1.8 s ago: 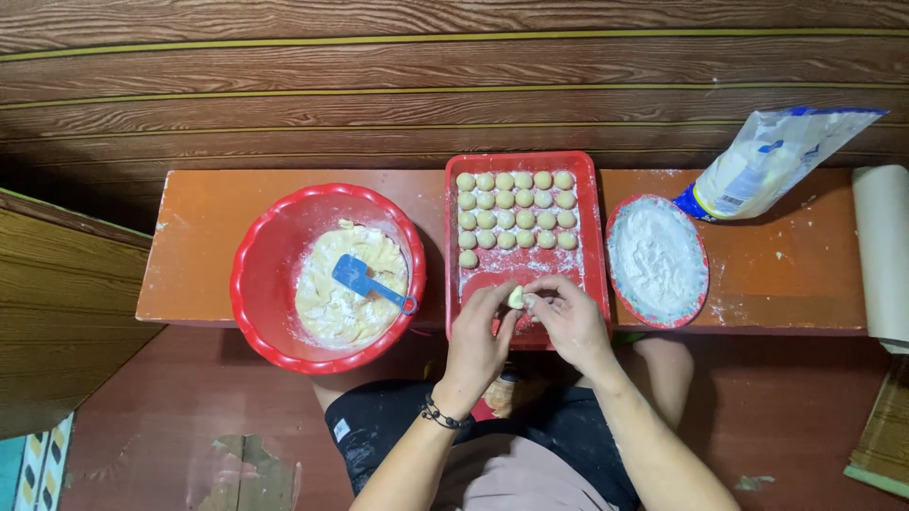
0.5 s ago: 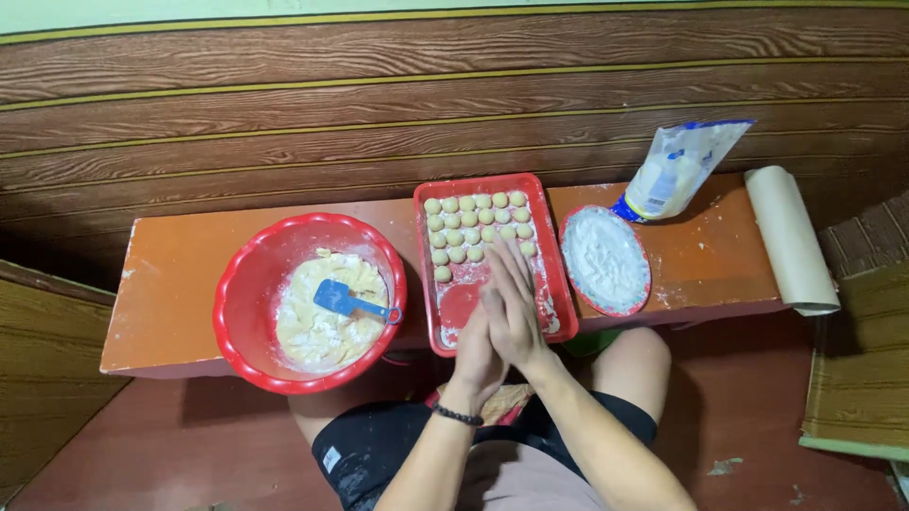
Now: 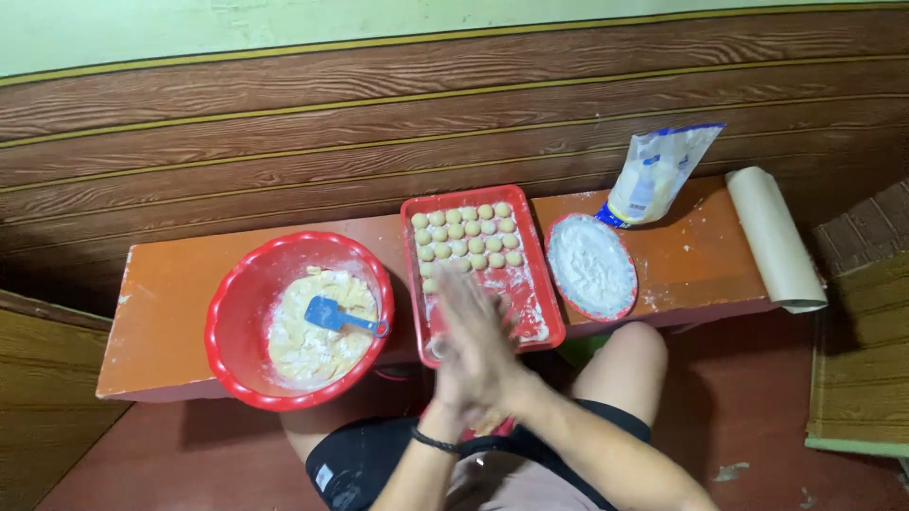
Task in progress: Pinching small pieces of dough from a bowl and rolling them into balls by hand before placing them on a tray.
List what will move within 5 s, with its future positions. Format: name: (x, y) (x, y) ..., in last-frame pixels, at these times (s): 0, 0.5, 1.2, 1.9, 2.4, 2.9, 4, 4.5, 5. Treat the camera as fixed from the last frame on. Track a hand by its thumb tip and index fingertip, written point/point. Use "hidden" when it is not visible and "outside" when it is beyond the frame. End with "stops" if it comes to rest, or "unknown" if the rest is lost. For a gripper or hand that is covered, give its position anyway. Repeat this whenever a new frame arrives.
small dough ball: hidden hidden (582, 246) (572, 236) (556, 233) hidden hidden (409, 307) (373, 323)
left hand: (415, 307)/(452, 282) (465, 297)/(499, 278) (496, 327)/(494, 312) (482, 329)/(488, 321) (475, 314)/(488, 308) (432, 289)/(448, 324) (469, 302)/(488, 297) (386, 277)/(404, 296) (350, 294)/(369, 310)
right hand: (441, 336)/(433, 279) (487, 349)/(469, 296) (577, 255)/(583, 240) (578, 239)/(578, 233) (570, 238)/(564, 228) (499, 302)/(489, 286) (463, 287)/(457, 259) (581, 267)/(579, 252) (481, 299)/(474, 289)

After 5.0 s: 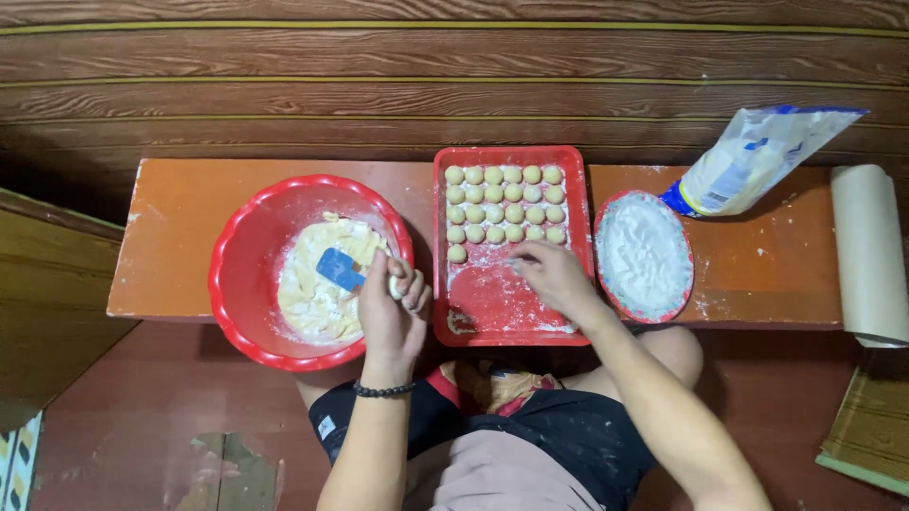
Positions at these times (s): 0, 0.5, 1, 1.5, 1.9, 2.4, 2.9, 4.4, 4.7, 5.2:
small dough ball: (395, 287) (400, 290) (410, 302) (437, 298) (457, 295) (482, 291) hidden (491, 302) (508, 290) hidden
left hand: (373, 250)/(393, 273) (383, 251)/(399, 276) (392, 263)/(409, 288) (429, 262)/(445, 283) (440, 264)/(445, 254) (476, 255)/(483, 230) (463, 245)/(519, 232) (441, 245)/(486, 230) (507, 262)/(507, 227) (459, 256)/(516, 236)
right hand: (516, 269)/(510, 257) (552, 267)/(539, 261) (544, 305)/(524, 284) (488, 305)/(471, 291) (486, 323)/(480, 317) (528, 286)/(512, 272) (477, 334)/(470, 285) (480, 315)/(484, 258) (560, 253)/(543, 187) (474, 312)/(476, 236)

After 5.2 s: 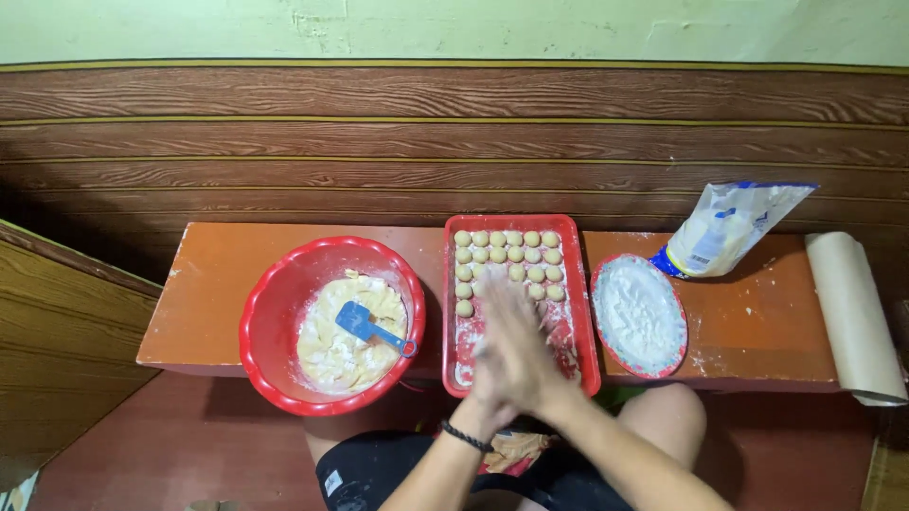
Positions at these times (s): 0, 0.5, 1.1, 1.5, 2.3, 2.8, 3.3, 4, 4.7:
left hand: (462, 306)/(512, 290) (479, 316)/(519, 293) (502, 308)/(522, 288) (449, 297)/(502, 289) (482, 318)/(480, 287) (491, 317)/(530, 304) (446, 308)/(502, 284) (491, 316)/(513, 303) (492, 324)/(529, 309)
right hand: (475, 352)/(476, 287) (474, 356)/(471, 293) (465, 379)/(470, 295) (479, 363)/(470, 311) (527, 332)/(520, 266) (479, 353)/(479, 288) (476, 367)/(476, 307) (488, 325)/(495, 262) (494, 320)/(496, 275)

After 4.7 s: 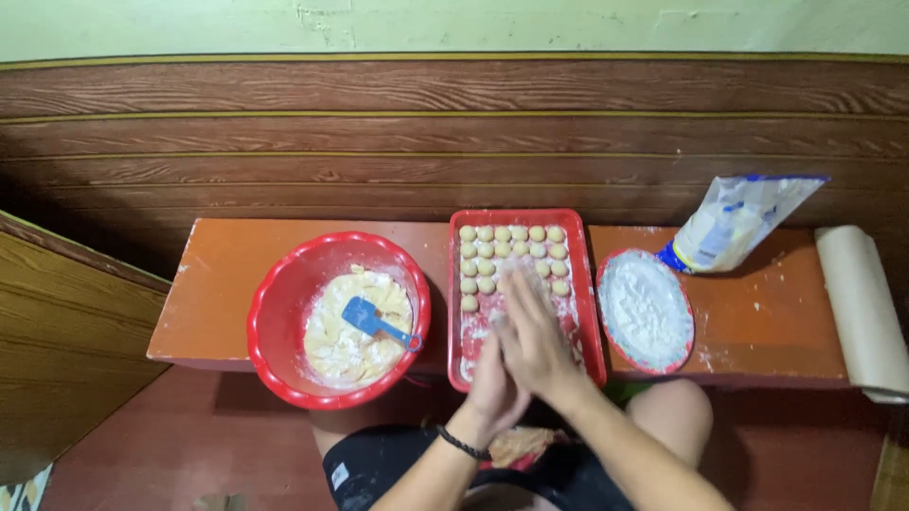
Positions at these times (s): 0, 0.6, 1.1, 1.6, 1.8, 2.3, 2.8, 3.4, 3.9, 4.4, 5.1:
small dough ball: hidden (488, 349) hidden hidden hidden (496, 339) (502, 344) (509, 351) (512, 347) (495, 309) (493, 310)
left hand: (500, 323)/(536, 309) (454, 291)/(498, 282) (497, 327)/(530, 298) (452, 309)/(505, 289) (489, 329)/(521, 302) (480, 307)/(511, 291) (510, 359)/(534, 345) (497, 321)/(519, 312) (495, 339)/(511, 330) (502, 367)/(499, 370) (496, 366)/(497, 371)
right hand: (502, 319)/(504, 275) (482, 350)/(481, 309) (472, 357)/(472, 300) (469, 372)/(468, 338) (465, 376)/(471, 314) (558, 305)/(538, 247) (479, 365)/(472, 309) (506, 370)/(506, 334) (504, 361)/(503, 336) (492, 320)/(495, 298) (490, 322)/(496, 305)

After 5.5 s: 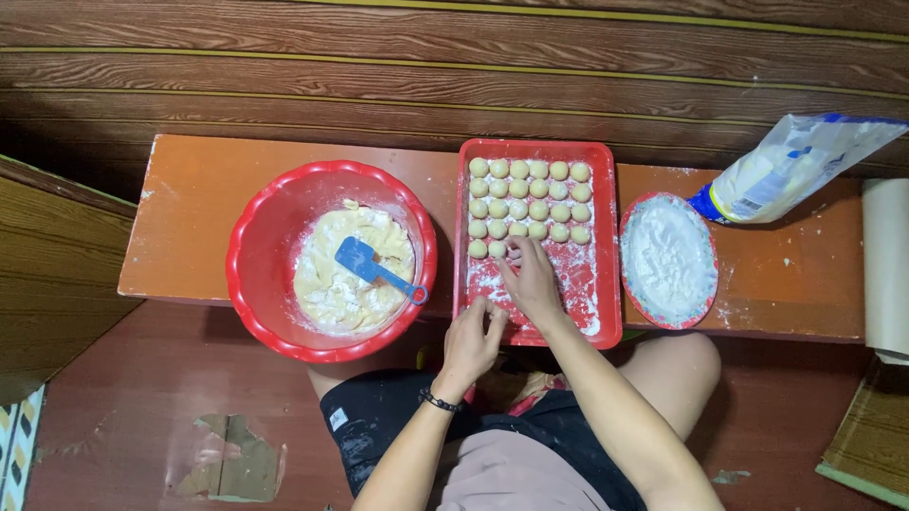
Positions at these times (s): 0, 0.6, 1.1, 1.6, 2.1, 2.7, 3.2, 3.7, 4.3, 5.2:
blue spatula: (374, 268) (374, 268) (374, 268) (374, 268) (374, 268) (371, 218) (376, 220) (396, 247) (373, 262) (362, 284)
left hand: (505, 314)/(498, 320) (525, 299)/(523, 310) (553, 317)/(541, 256) (586, 277)/(586, 229) (386, 253)/(366, 228) (369, 273)/(360, 241) (374, 268)/(369, 259) (377, 277)/(372, 256) (353, 268)/(354, 257) (340, 287)/(342, 269)
right hand: (500, 262)/(508, 243) (551, 295)/(545, 275) (553, 287)/(553, 263) (600, 260)/(585, 218) (444, 276)/(418, 244) (404, 249)/(395, 227) (410, 252)/(398, 231) (425, 260)/(411, 246) (396, 276)/(380, 266) (386, 295)/(374, 295)

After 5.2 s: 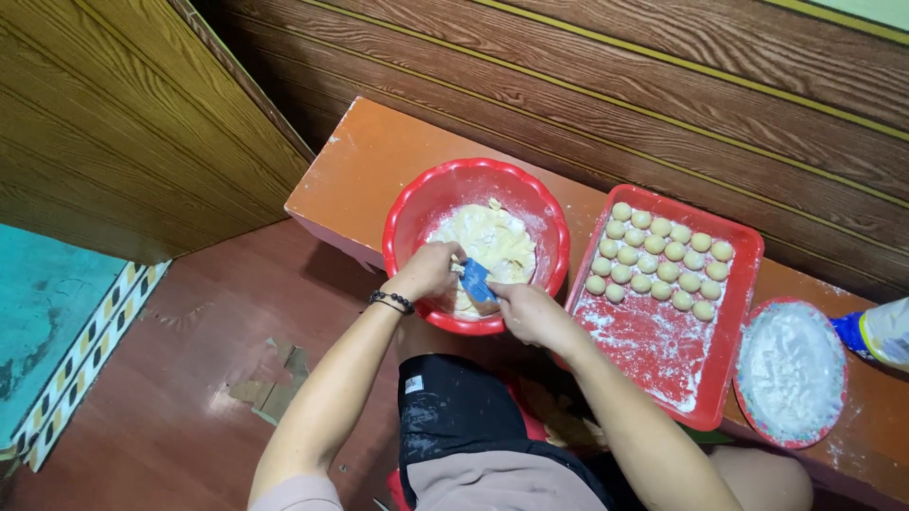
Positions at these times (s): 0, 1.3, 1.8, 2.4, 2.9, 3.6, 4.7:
blue spatula: (480, 282) (511, 267) stops
lumpy piece of dough: (457, 265) (558, 295) (663, 339) hidden hidden hidden hidden
left hand: (453, 278)/(459, 263) (549, 285)/(560, 275) (656, 326)/(661, 334) (680, 358)/(682, 375) (645, 293)/(627, 341) (642, 291)/(637, 337) (634, 278)/(634, 331)
right hand: (503, 300)/(487, 296) (565, 290)/(559, 273) (652, 352)/(666, 329) (663, 384)/(669, 372) (696, 417)/(692, 392) (697, 400)/(693, 378) (712, 345)/(690, 338)

